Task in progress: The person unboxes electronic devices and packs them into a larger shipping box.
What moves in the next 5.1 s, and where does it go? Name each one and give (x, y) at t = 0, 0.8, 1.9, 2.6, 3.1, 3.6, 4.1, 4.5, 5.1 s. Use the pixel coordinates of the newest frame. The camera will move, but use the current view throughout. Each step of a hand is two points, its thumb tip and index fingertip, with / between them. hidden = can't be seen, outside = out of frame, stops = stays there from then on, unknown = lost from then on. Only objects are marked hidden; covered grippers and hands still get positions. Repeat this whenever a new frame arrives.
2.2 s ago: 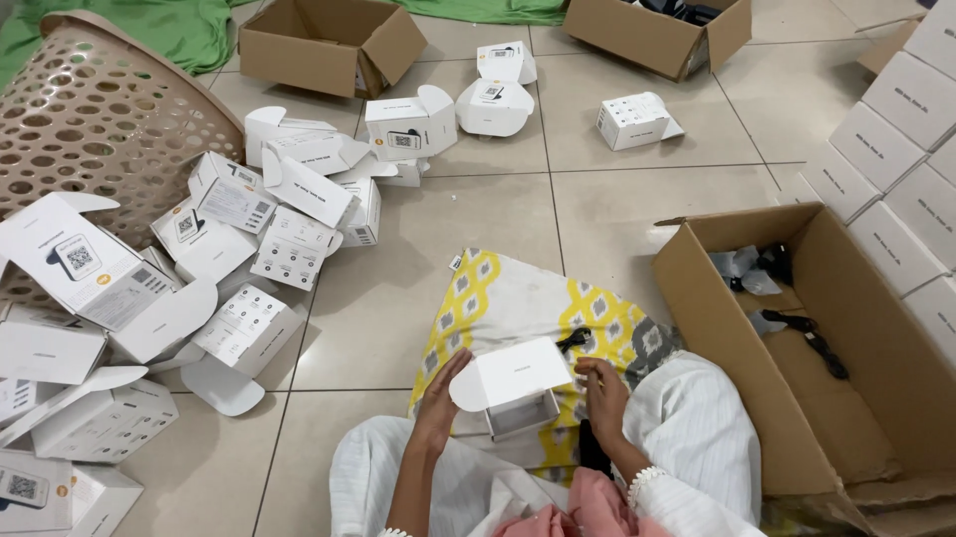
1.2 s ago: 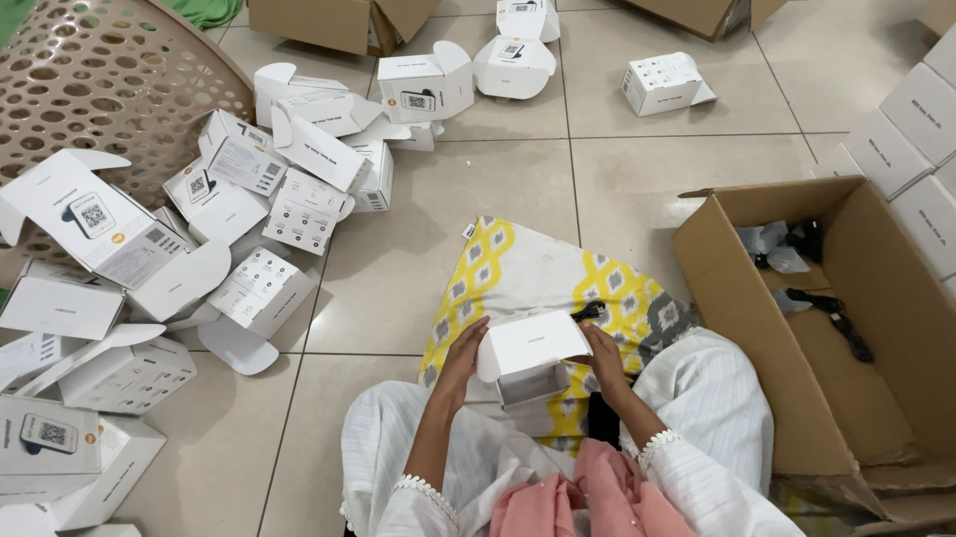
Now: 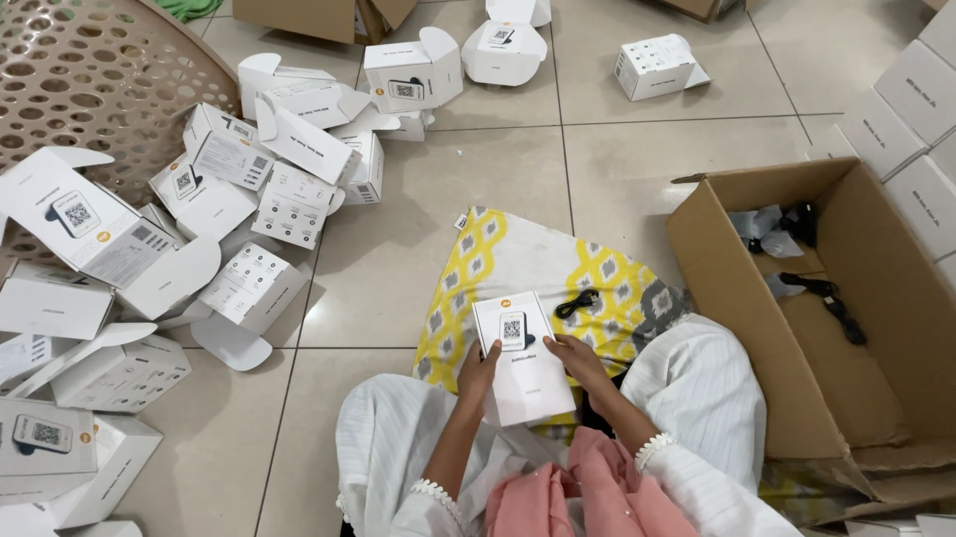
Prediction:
white product box: (523, 358) (525, 315) (558, 308) (882, 282) outside outside outside stops
large brown cardboard carton: (819, 316) (819, 316) (819, 316) (819, 316) (819, 316) (819, 316) (819, 316) (834, 316) (787, 255)
left hand: (500, 342)/(494, 341) (492, 290)/(489, 284) (547, 337)/(517, 276) (796, 322)/(813, 237) outside outside (782, 337)/(828, 298) (733, 297)/(736, 298) (682, 216)/(688, 219)
right hand: (547, 341)/(551, 343) (557, 286)/(546, 284) (566, 345)/(592, 288) (824, 351)/(913, 336) outside outside (907, 303)/outside (779, 362)/(788, 345) (721, 291)/(727, 292)

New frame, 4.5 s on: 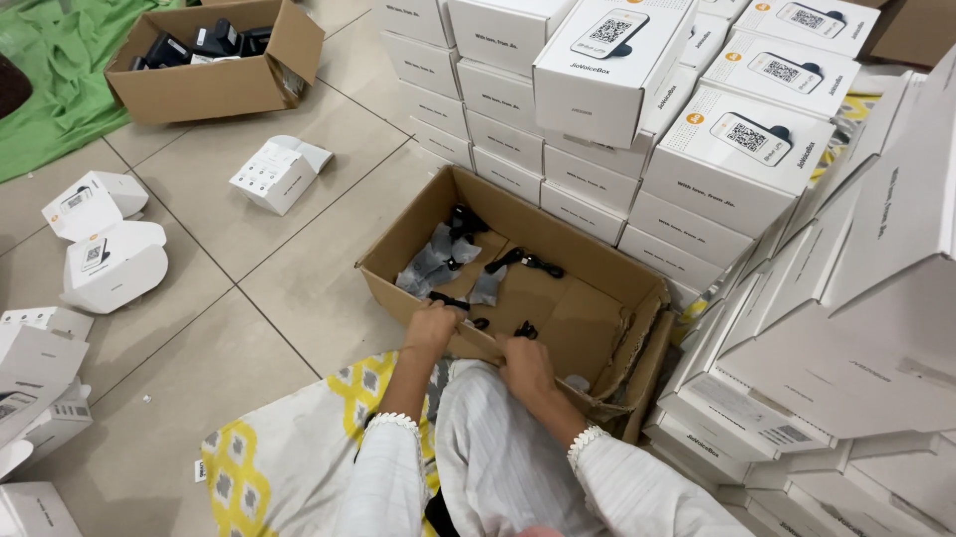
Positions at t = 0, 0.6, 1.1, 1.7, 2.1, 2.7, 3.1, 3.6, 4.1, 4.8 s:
white product box: (612, 63) (612, 63) (612, 63) (612, 63) (590, 63) (547, 300) (623, 347) (638, 341) (644, 334) (635, 333)
large brown cardboard carton: (515, 286) (454, 269) (247, 357) (230, 406) stops
left hand: (454, 327)/(457, 324) (366, 300)/(374, 297) (277, 431)/(270, 422) (428, 210)/(402, 179) (537, 76)/(504, 92) (511, 303)/(485, 306) (582, 356)/(569, 349) (590, 355)/(579, 349) (603, 354)/(585, 342) (502, 337)/(499, 322)
right hand: (506, 365)/(502, 345) (436, 338)/(441, 334) (319, 384)/(306, 383) (467, 181)/(490, 151) (554, 134)/(615, 98) (522, 351)/(549, 319) (577, 388)/(594, 346) (582, 368)/(605, 328) (593, 361)/(606, 330) (505, 360)/(505, 323)

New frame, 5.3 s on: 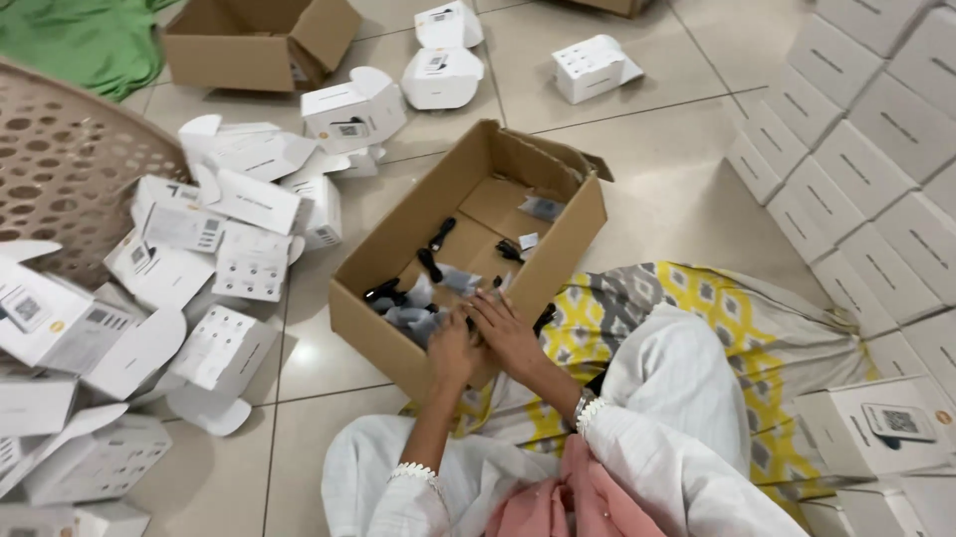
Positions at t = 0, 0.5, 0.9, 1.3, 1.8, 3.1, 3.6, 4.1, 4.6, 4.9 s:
large brown cardboard carton: (471, 254) (474, 235) (521, 237) (541, 228) (541, 227) (569, 212) stops
white product box: (221, 355) (221, 355) (221, 355) (221, 355) (221, 355) (221, 355) (210, 337) (272, 305) (448, 332) (440, 344)
coiled black cable: (544, 318) (531, 317) (539, 341) (532, 238) (526, 228) stops
left hand: (476, 325)/(455, 300) (469, 328)/(462, 317) (468, 329)/(471, 309) (456, 304)/(455, 279) (450, 292)/(451, 269) (284, 351)/(232, 325) (238, 369)/(183, 313) (286, 305)/(232, 317) (409, 351)/(438, 328) (402, 355)/(438, 332)
right hand: (487, 336)/(469, 307) (545, 336)/(523, 321) (547, 349)/(532, 330) (507, 267)/(528, 221) (503, 296)/(513, 280) (395, 363)/(368, 321) (387, 349)/(346, 331) (400, 388)/(394, 324) (496, 376)/(512, 347) (493, 344)/(491, 345)

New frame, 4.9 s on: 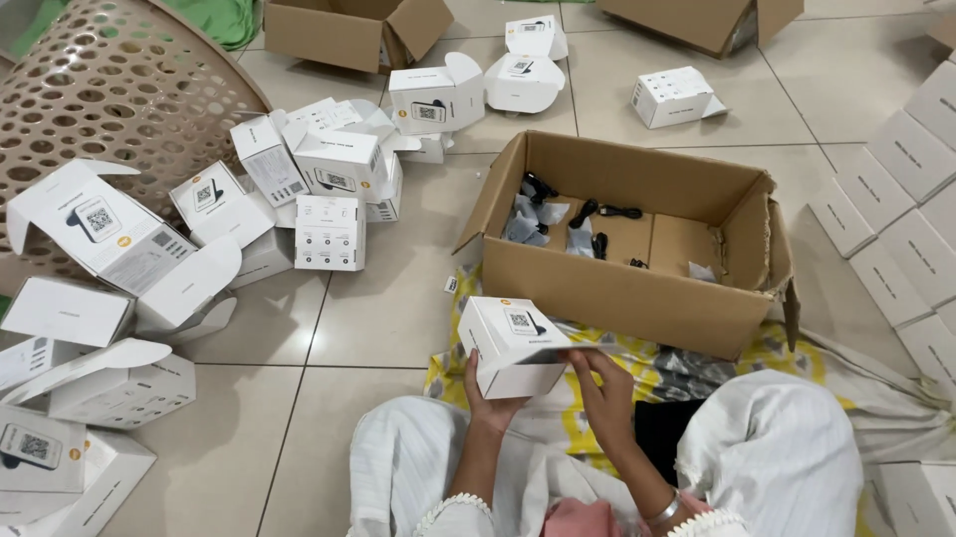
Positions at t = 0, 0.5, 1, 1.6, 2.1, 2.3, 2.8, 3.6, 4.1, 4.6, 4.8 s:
white product box: (512, 348) (566, 369) (560, 375) (558, 358) (554, 359) (551, 361) (545, 364) stops
left hand: (470, 353)/(506, 337) (515, 360)/(510, 356) (539, 370)/(519, 349) (562, 354)/(559, 329) (541, 392)/(528, 333) (536, 390)/(523, 334) (541, 392)/(537, 354) (535, 396)/(536, 381) (536, 402)/(532, 388) (529, 369)/(524, 349) (538, 388)/(533, 368)
right hand: (574, 356)/(569, 357) (547, 370)/(543, 348) (566, 398)/(535, 371) (574, 406)/(575, 367) (587, 397)/(583, 372) (581, 405)/(578, 372) (575, 407)/(581, 389) (576, 409)/(583, 388) (577, 409)/(578, 399) (573, 419)/(578, 405) (573, 418)/(579, 403)

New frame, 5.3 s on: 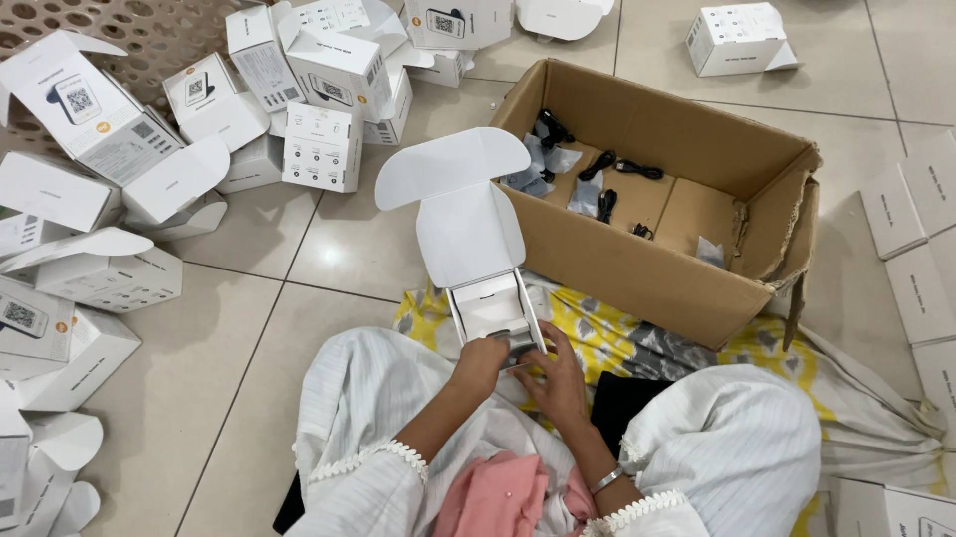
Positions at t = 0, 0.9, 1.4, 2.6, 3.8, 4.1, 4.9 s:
white product box: (496, 319) (488, 281) (488, 281) (499, 318) (489, 319) stops
coiled black cable: (606, 204) (606, 204) (589, 231) (512, 318) (484, 329) (481, 328) (491, 314)
plastic-wrapped power adapter: (586, 197) (586, 197) (591, 177) hidden (489, 286) (496, 298) (510, 303)
left hand: (494, 360)/(500, 356) (589, 207)/(590, 203) (613, 222)/(593, 178) (501, 327)/(504, 300) (491, 284)/(493, 284) (483, 282)/(493, 284) (511, 328)/(510, 304)
right hand: (514, 374)/(524, 362) (627, 244)/(653, 215) (631, 232)/(652, 215) (529, 349)/(530, 330) (496, 322)/(504, 272) (493, 330)/(499, 280) (514, 290)/(517, 279)

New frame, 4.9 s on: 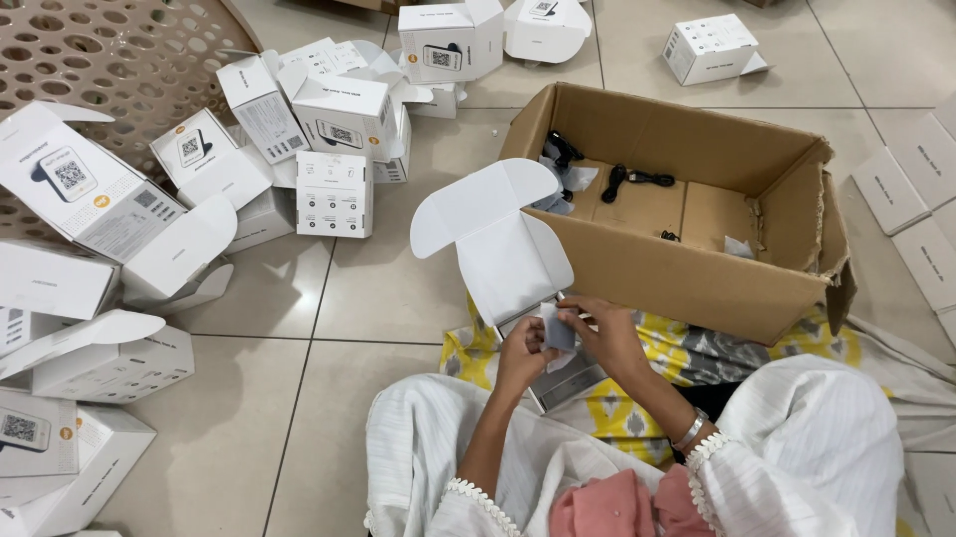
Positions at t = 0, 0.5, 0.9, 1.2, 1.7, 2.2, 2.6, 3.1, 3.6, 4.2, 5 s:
plastic-wrapped power adapter: (557, 328) (548, 334) (549, 353) (546, 350) (542, 348) (543, 348) (539, 345) (541, 347) (538, 345) (538, 333) hidden
left hand: (559, 353)/(552, 328) (555, 359)/(532, 322) (533, 367)/(524, 333) (520, 359)/(521, 330) (517, 356)/(519, 326) (519, 356)/(520, 325) (520, 355)/(519, 322) (515, 352)/(520, 323) (516, 353)/(519, 321) (516, 354)/(519, 322) (523, 326)/(497, 326)
right hand: (567, 315)/(567, 303) (563, 361)/(552, 318) (568, 361)/(545, 329) (562, 355)/(538, 324) (557, 354)/(535, 322) (559, 352)/(540, 321) (546, 350)/(535, 320) (556, 357)/(538, 325) (550, 352)/(534, 320) (565, 378)/(553, 349) (552, 329)/(556, 312)

